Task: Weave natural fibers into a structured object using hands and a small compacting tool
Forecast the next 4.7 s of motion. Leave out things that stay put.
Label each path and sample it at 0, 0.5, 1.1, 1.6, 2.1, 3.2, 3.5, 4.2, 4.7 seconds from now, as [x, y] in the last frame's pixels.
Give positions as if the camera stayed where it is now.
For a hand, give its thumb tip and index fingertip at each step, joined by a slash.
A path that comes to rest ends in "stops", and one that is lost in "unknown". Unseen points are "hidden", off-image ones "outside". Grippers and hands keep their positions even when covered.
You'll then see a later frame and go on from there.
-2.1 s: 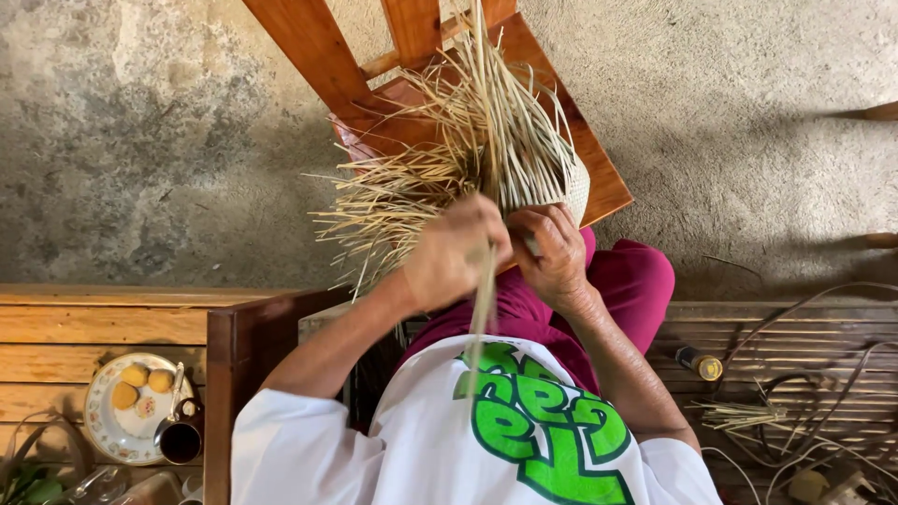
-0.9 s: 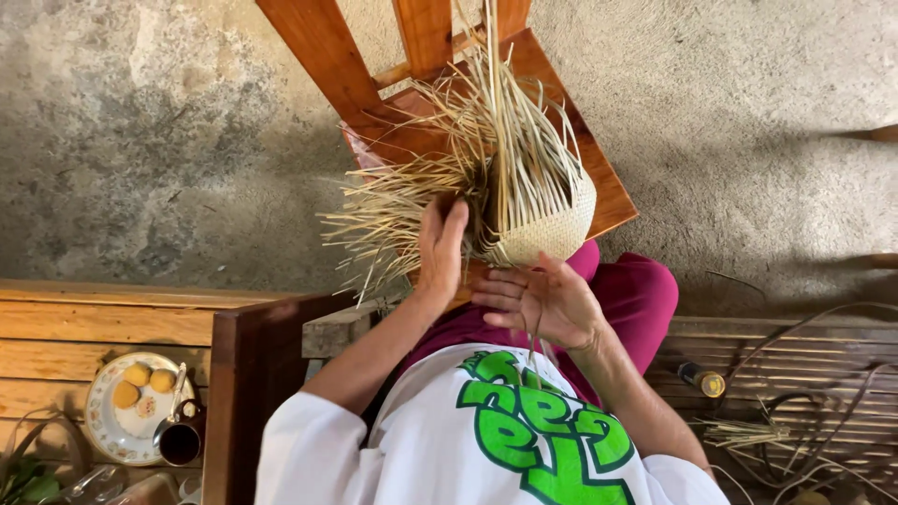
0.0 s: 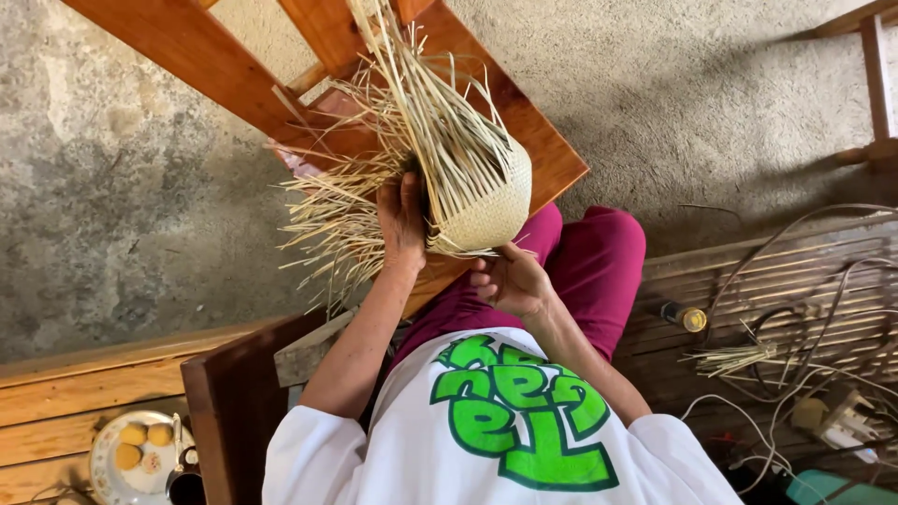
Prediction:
partly woven straw basket: [463, 185] [465, 183] [464, 186] [468, 187] [462, 188] [436, 57] [456, 167] [461, 182] [467, 199]
left hand: [407, 173]/[412, 186] [408, 173]/[413, 184] [408, 175]/[411, 189] [411, 175]/[413, 188] [408, 174]/[412, 184] [362, 93]/[326, 47] [396, 169]/[392, 146] [403, 188]/[403, 176] [415, 184]/[420, 179]
right hand: [500, 237]/[479, 253] [533, 298]/[500, 337] [467, 286]/[485, 253] [459, 276]/[464, 277] [518, 210]/[471, 238] [484, 89]/[463, 69] [501, 188]/[470, 184] [551, 174]/[512, 161] [547, 189]/[507, 183]

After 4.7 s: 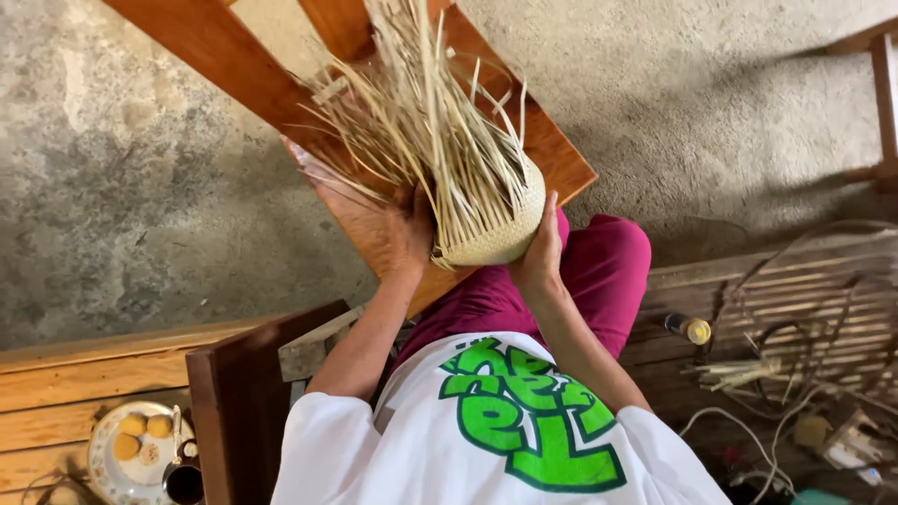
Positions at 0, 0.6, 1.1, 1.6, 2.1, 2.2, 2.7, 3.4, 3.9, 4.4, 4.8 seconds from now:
partly woven straw basket: [474, 196] [472, 193] [470, 194] [467, 186] [456, 190] [446, 190] [455, 195] [460, 177] [465, 175] [470, 179] [462, 185]
left hand: [423, 180]/[429, 175] [425, 179]/[428, 178] [423, 228]/[428, 220] [444, 239]/[429, 239] [440, 239]/[431, 237] [443, 242]/[432, 232] [445, 243]/[436, 236] [436, 245]/[433, 245] [460, 248]/[440, 226] [456, 240]/[447, 232] [459, 247]/[447, 238]
right hand: [555, 188]/[514, 182] [548, 178]/[523, 179] [457, 256]/[508, 194] [434, 258]/[478, 172] [425, 231]/[460, 165] [425, 203]/[461, 161] [429, 221]/[464, 216] [445, 224]/[470, 222] [447, 219]/[464, 223] [448, 242]/[450, 244] [446, 239]/[453, 169]

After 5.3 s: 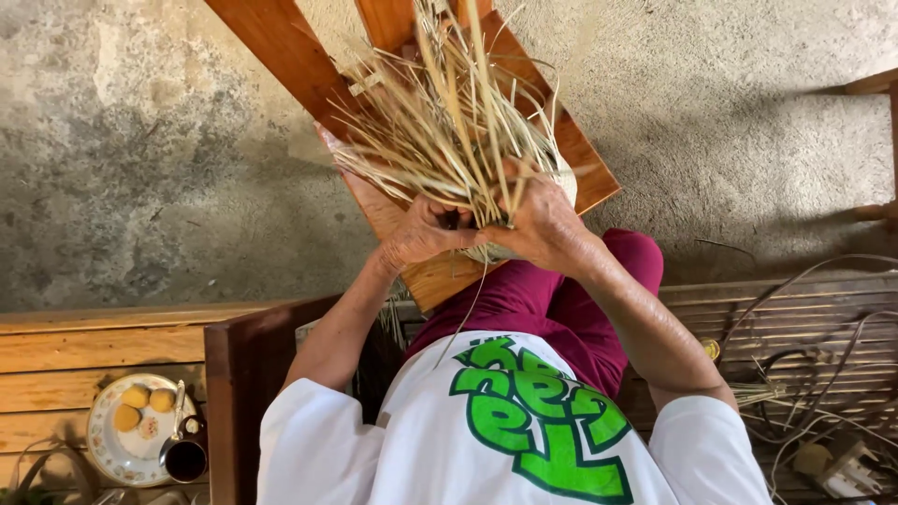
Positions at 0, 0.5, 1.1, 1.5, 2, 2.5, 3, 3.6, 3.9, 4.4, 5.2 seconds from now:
left hand: [488, 237]/[464, 231] [486, 237]/[470, 226] [493, 232]/[475, 230] [505, 231]/[471, 229] [499, 232]/[470, 228] [521, 232]/[486, 226] [507, 226]/[481, 226] [513, 227]/[498, 211] [510, 221]/[494, 211] [501, 229]/[478, 222] [525, 220]/[477, 146]
right hand: [468, 237]/[492, 209] [492, 251]/[484, 240] [508, 234]/[487, 226] [506, 254]/[502, 246] [512, 235]/[498, 232] [516, 233]/[523, 192] [513, 243]/[516, 232] [506, 221]/[506, 216] [516, 242]/[521, 249] [524, 242]/[533, 241] [524, 238]/[530, 235]

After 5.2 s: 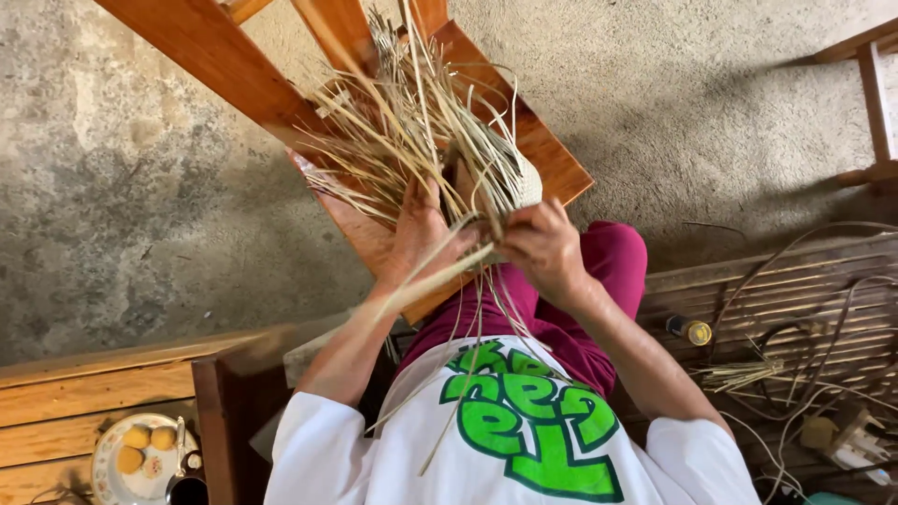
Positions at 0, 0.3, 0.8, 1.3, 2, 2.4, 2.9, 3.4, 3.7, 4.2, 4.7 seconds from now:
left hand: [495, 224]/[441, 156] [507, 222]/[461, 152] [497, 228]/[445, 170] [495, 223]/[453, 148] [497, 223]/[451, 147] [495, 223]/[478, 153] [495, 220]/[480, 149] [490, 223]/[492, 162] [511, 214]/[489, 170] [508, 217]/[491, 180] [499, 214]/[486, 166]
right hand: [496, 242]/[503, 238] [502, 223]/[502, 229] [491, 216]/[500, 206] [495, 210]/[492, 191] [521, 243]/[513, 235] [511, 219]/[515, 189] [509, 220]/[518, 196] [508, 219]/[517, 204] [493, 217]/[504, 202] [502, 204]/[512, 208] [521, 212]/[524, 217]

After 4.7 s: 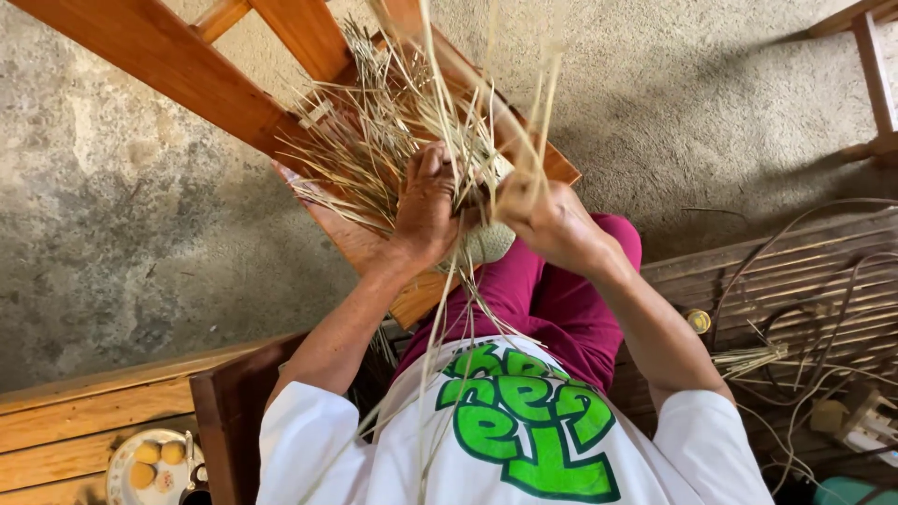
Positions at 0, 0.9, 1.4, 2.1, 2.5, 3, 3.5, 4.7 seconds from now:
partly woven straw basket: [464, 192] [469, 191] [456, 195] [455, 196] [459, 191] [454, 188] [449, 189] [449, 202]
left hand: [482, 215]/[466, 168] [481, 223]/[485, 178] [450, 161]/[448, 155] [377, 90]/[373, 86] [416, 178]/[374, 158] [487, 256]/[485, 230] [504, 276]/[515, 264] [430, 246]/[410, 256]
right hand: [500, 214]/[503, 218] [490, 196]/[509, 210] [462, 263]/[471, 220] [546, 268]/[545, 252] [565, 226]/[586, 201] [500, 229]/[498, 200] [449, 308]/[432, 295] [481, 234]/[489, 206]

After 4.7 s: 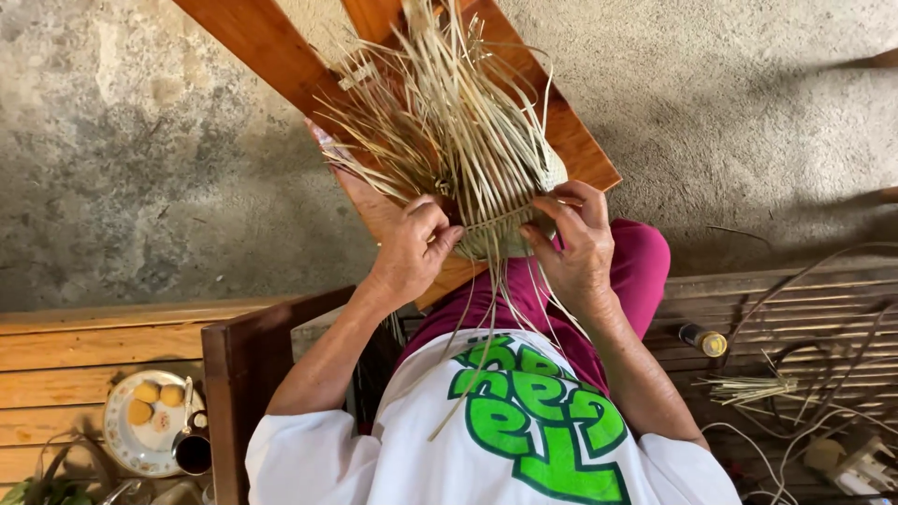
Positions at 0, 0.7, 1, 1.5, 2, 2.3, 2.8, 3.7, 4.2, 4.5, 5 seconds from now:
left hand: [464, 232]/[442, 239] [465, 232]/[448, 225] [462, 225]/[451, 229] [475, 231]/[464, 219] [471, 237]/[457, 225] [480, 237]/[465, 223] [480, 234]/[470, 227] [481, 237]/[459, 231] [472, 222]/[470, 219] [490, 227]/[481, 205] [500, 220]/[464, 216]
right hand: [521, 227]/[535, 199] [569, 232]/[599, 187] [536, 235]/[541, 203] [474, 177]/[469, 172] [452, 185]/[480, 175] [470, 233]/[497, 205] [462, 218]/[481, 207] [476, 209]/[494, 206] [480, 231]/[508, 232] [475, 213]/[505, 212] [479, 209]/[522, 206]

